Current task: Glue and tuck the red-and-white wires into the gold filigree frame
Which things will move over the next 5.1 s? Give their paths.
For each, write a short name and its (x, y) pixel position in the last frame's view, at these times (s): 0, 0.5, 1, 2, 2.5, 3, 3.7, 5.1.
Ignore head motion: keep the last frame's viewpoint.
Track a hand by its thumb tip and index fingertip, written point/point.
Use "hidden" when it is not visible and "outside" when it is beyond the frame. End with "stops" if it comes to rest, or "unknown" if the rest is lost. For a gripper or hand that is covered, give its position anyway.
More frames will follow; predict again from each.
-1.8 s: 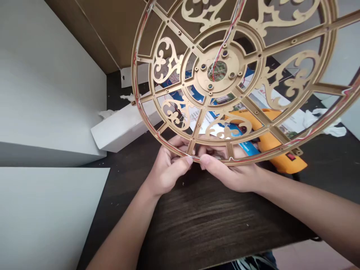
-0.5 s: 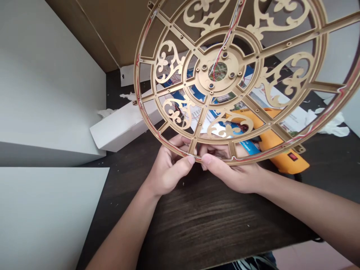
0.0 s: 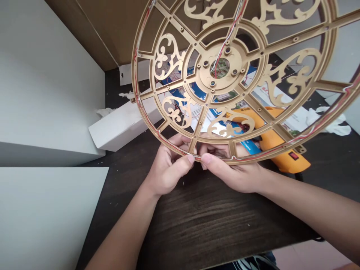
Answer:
gold filigree frame with wires: (220, 67) (222, 53) (220, 54) (221, 54) (210, 58) (208, 56) hidden (149, 22)
left hand: (196, 159)/(204, 147) (205, 159)/(203, 147) (203, 157)/(196, 155) (205, 157)/(196, 154) (206, 150)/(198, 153) (203, 149)/(197, 148) (179, 107)/(169, 107) (167, 112)/(165, 111)
right hand: (200, 156)/(205, 167) (197, 165)/(193, 170) (196, 163)/(190, 161) (202, 155)/(210, 171) (193, 161)/(199, 165) (195, 156)/(192, 160) (180, 115)/(165, 114) (166, 118)/(157, 119)

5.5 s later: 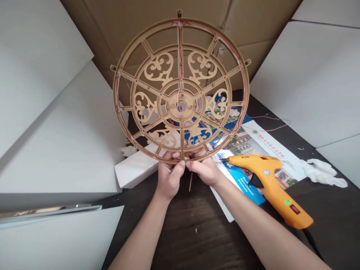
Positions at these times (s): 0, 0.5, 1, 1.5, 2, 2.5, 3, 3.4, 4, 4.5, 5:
gold filigree frame with wires: (182, 104) (182, 105) (182, 105) (181, 105) (181, 104) (184, 103) (187, 99) (183, 100) stops
right hand: (185, 165)/(177, 162) (183, 165)/(175, 165) (183, 165)/(176, 160) (182, 164)/(173, 163) (184, 163)/(174, 164) (186, 156)/(175, 150) (187, 157)/(178, 153) (187, 158)/(176, 151) (186, 156)/(174, 150) (186, 157)/(177, 151) (186, 159)/(179, 157)

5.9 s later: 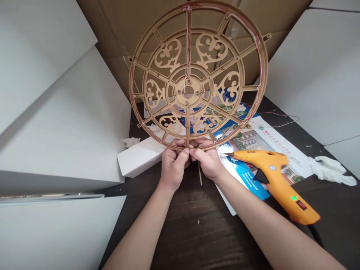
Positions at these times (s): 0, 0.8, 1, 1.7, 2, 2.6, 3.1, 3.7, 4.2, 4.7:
gold filigree frame with wires: (188, 91) (190, 90) (190, 90) (192, 90) (192, 87) (181, 87) (182, 86) (182, 88) (185, 90) (177, 95)
left hand: (191, 147)/(186, 146) (191, 147)/(190, 147) (190, 147)/(188, 146) (190, 148)/(189, 146) (190, 148)/(190, 146) (191, 148)/(195, 145) (194, 149)/(196, 145) (192, 148)/(193, 146) (193, 150)/(195, 147) (182, 147)/(183, 148)
right hand: (188, 151)/(184, 149) (190, 153)/(185, 152) (188, 152)/(184, 150) (189, 151)/(188, 155) (189, 151)/(186, 152) (190, 148)/(194, 139) (192, 148)/(199, 142) (190, 150)/(195, 147) (201, 136)/(193, 142) (196, 131)/(191, 152)

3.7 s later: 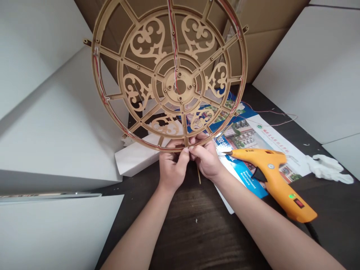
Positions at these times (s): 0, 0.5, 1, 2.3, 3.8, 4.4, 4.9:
gold filigree frame with wires: (179, 86) (182, 88) (174, 93) (189, 83) (186, 102) (182, 105) (176, 117)
left hand: (190, 147)/(191, 144) (190, 148)/(193, 145) (180, 145)/(180, 146) (191, 143)/(184, 141) (178, 146)/(180, 150) (175, 150)/(180, 153) (174, 151)/(179, 156)
right hand: (188, 149)/(193, 145) (199, 134)/(191, 140) (193, 129)/(189, 150) (194, 132)/(178, 136) (208, 126)/(186, 150) (207, 128)/(189, 154) (204, 128)/(181, 146)

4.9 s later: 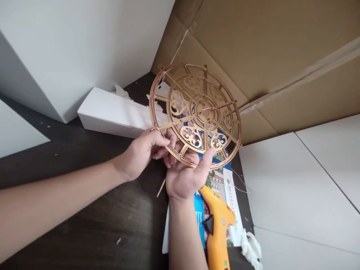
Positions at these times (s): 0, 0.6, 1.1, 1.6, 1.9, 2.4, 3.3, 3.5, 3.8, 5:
gold filigree frame with wires: (203, 113) (208, 111) (218, 114) (237, 112) (228, 106) (210, 102) (219, 112) (219, 109) (218, 109) (216, 113)
left hand: (171, 141)/(170, 150) (172, 141)/(172, 148) (169, 135)/(167, 143) (187, 149)/(183, 144) (184, 149)/(186, 149) (184, 142)/(179, 141) (181, 139)/(177, 151) (181, 132)/(175, 153) (181, 138)/(175, 152) (178, 132)/(172, 148)

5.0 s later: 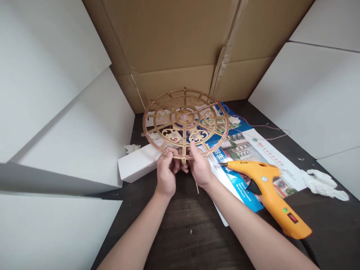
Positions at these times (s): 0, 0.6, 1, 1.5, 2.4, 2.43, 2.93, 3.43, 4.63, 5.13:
gold filigree frame with wires: (185, 118) (194, 112) (193, 109) (195, 107) (180, 106) (179, 106) (178, 107) (185, 105) (188, 114) (187, 113)
left hand: (171, 151)/(177, 161) (178, 153)/(179, 159) (179, 154)/(178, 160) (179, 151)/(182, 152) (169, 145)/(177, 150) (168, 145)/(176, 150) (171, 148)/(182, 156) (176, 148)/(182, 149) (157, 144)/(170, 144) (157, 143)/(172, 146)
right hand: (191, 141)/(181, 162) (189, 143)/(183, 163) (187, 142)/(184, 164) (183, 144)/(173, 158) (202, 136)/(183, 152) (201, 136)/(182, 153) (187, 142)/(181, 155) (182, 146)/(176, 154) (177, 155)/(173, 154) (192, 140)/(170, 141)

